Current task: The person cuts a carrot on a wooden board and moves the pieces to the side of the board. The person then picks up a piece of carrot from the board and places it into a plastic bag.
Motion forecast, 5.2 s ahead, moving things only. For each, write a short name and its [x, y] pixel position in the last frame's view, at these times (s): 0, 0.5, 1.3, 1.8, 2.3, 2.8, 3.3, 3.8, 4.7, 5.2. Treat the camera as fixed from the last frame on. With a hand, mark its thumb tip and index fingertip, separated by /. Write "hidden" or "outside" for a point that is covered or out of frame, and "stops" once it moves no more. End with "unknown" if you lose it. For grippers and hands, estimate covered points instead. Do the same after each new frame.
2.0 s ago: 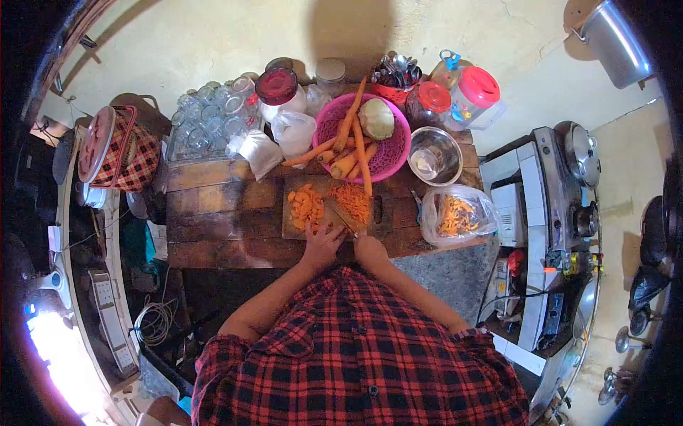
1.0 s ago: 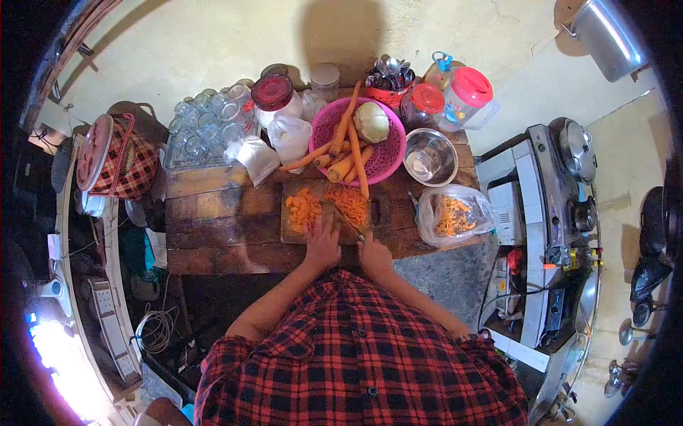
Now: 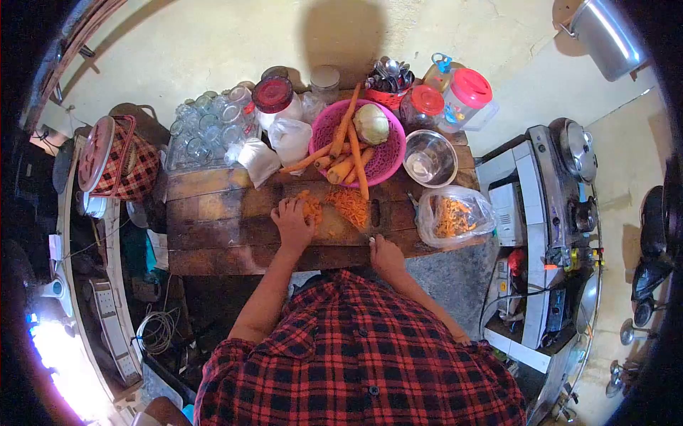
left hand: [311, 217]/[300, 199] [306, 213]/[302, 208] [346, 239]/[348, 233] [345, 243]/[346, 238] stops

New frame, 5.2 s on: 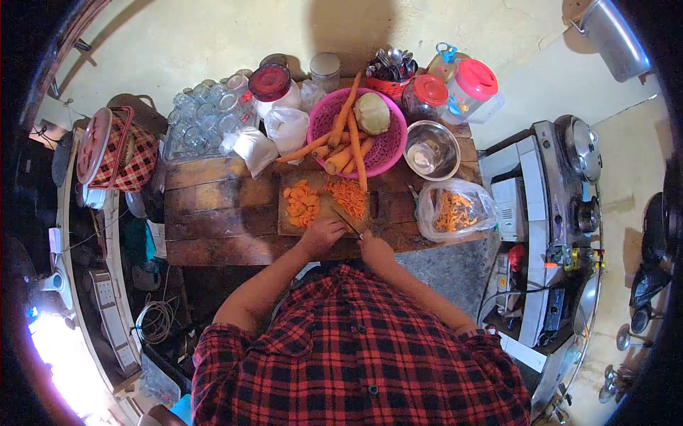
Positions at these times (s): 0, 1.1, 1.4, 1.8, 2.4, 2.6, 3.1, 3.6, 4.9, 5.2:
kitchen knife: [349, 222] [346, 217] [346, 219] [341, 213] [348, 222] [338, 212] [340, 214] [340, 216] [344, 218] [351, 217]
left hand: [337, 237]/[343, 231] [340, 232]/[341, 224] [338, 232]/[340, 224] [340, 231]/[339, 225] [341, 231]/[339, 224] [341, 232]/[338, 227] [341, 234]/[337, 227] [341, 233]/[336, 229] [340, 233]/[335, 229] [346, 227]/[345, 220]

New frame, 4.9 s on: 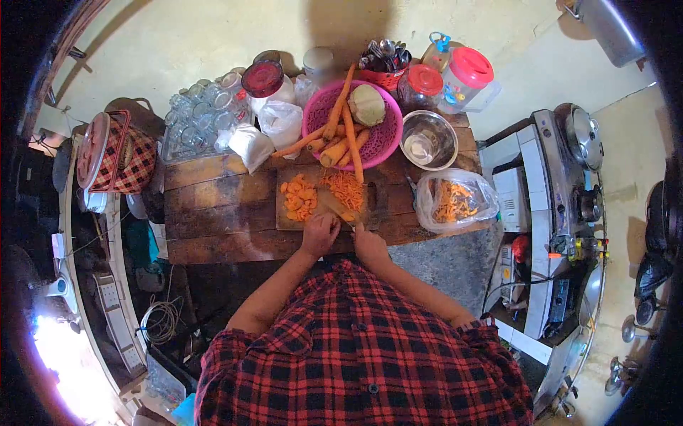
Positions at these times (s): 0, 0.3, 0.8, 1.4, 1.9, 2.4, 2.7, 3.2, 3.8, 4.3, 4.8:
kitchen knife: [341, 211] [348, 209] [356, 227] [347, 216] [342, 212] [337, 209] [333, 204] [335, 207] [337, 208] [334, 206] [339, 210]
left hand: [338, 225]/[333, 222] [344, 219]/[343, 212] [317, 217]/[317, 202] [330, 221]/[331, 216] [333, 221]/[334, 215] [333, 221]/[333, 215] [332, 221]/[334, 214] [333, 221]/[333, 216] [334, 221]/[333, 216] [333, 217]/[327, 204] [335, 216]/[330, 205]
right hand: [353, 234]/[360, 231] [359, 225]/[365, 222] [367, 240]/[376, 236] [359, 234]/[367, 232] [355, 232]/[364, 229] [349, 229]/[357, 225] [345, 225]/[353, 221] [345, 230]/[354, 227] [345, 231]/[354, 228] [345, 228]/[353, 223] [347, 225]/[356, 220]

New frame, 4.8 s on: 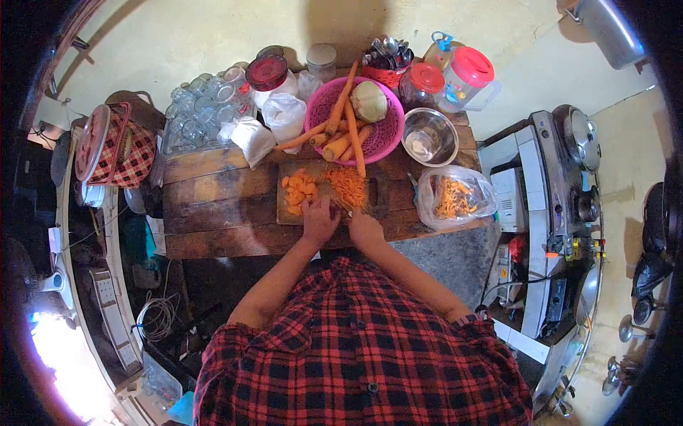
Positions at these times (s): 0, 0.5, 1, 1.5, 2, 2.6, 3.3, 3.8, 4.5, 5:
kitchen knife: [340, 204] [355, 214] [349, 213] [348, 209] [347, 209] [347, 209] [347, 210] [354, 206] [351, 210] [348, 207]
left hand: [337, 210]/[332, 199] [294, 200]/[288, 188] [312, 192]/[305, 179] [314, 196]/[301, 177] [301, 191]/[290, 177] [301, 186]/[297, 168] [309, 186]/[305, 171] [340, 218]/[343, 210] [339, 223]/[341, 210] [339, 228]/[341, 211]
right hand: [349, 220]/[357, 215] [365, 229]/[374, 227] [363, 228]/[371, 225] [361, 226]/[370, 222] [362, 224]/[370, 222] [361, 224]/[369, 220] [362, 223]/[369, 219] [366, 220]/[373, 216] [365, 225]/[373, 221] [360, 225]/[368, 222]

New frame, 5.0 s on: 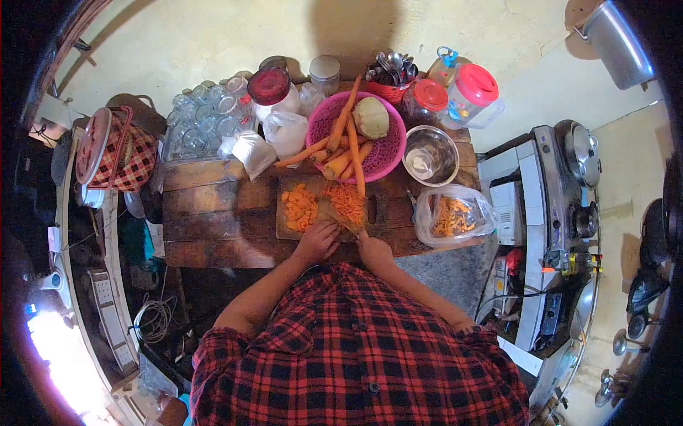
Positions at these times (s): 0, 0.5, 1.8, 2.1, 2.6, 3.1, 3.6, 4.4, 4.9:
kitchen knife: [347, 224] [340, 219] [334, 214] [344, 223] [337, 218] [339, 220] [345, 235] [344, 229] [336, 220]

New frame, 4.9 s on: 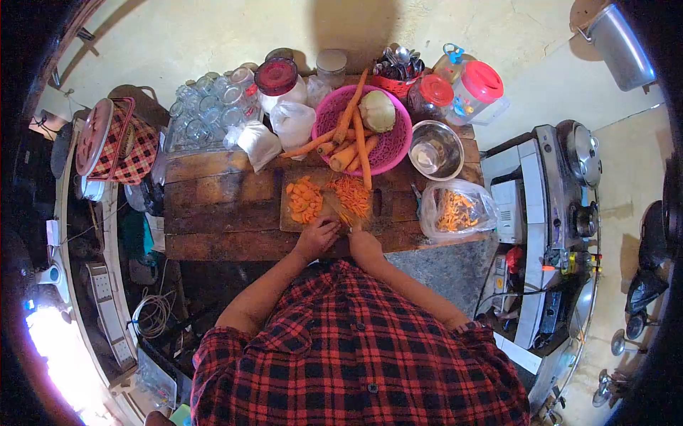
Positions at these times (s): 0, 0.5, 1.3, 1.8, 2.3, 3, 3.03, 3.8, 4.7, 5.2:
kitchen knife: [341, 213] [338, 209] [364, 211] [347, 211] [353, 215] [349, 215] [348, 214] [350, 218] [345, 216] [343, 215]
left hand: [336, 237]/[339, 225] [335, 238]/[340, 226] [336, 224]/[337, 207] [313, 195]/[310, 189] [343, 231]/[346, 224] [343, 238]/[346, 226] stops
right hand: [352, 236]/[360, 233] [350, 233]/[358, 230] [369, 224]/[378, 219] [364, 228]/[372, 225] [364, 233]/[371, 231] [359, 236]/[368, 234] [358, 234]/[366, 232] [359, 239]/[367, 239] [353, 235]/[363, 233] [353, 235]/[361, 232]

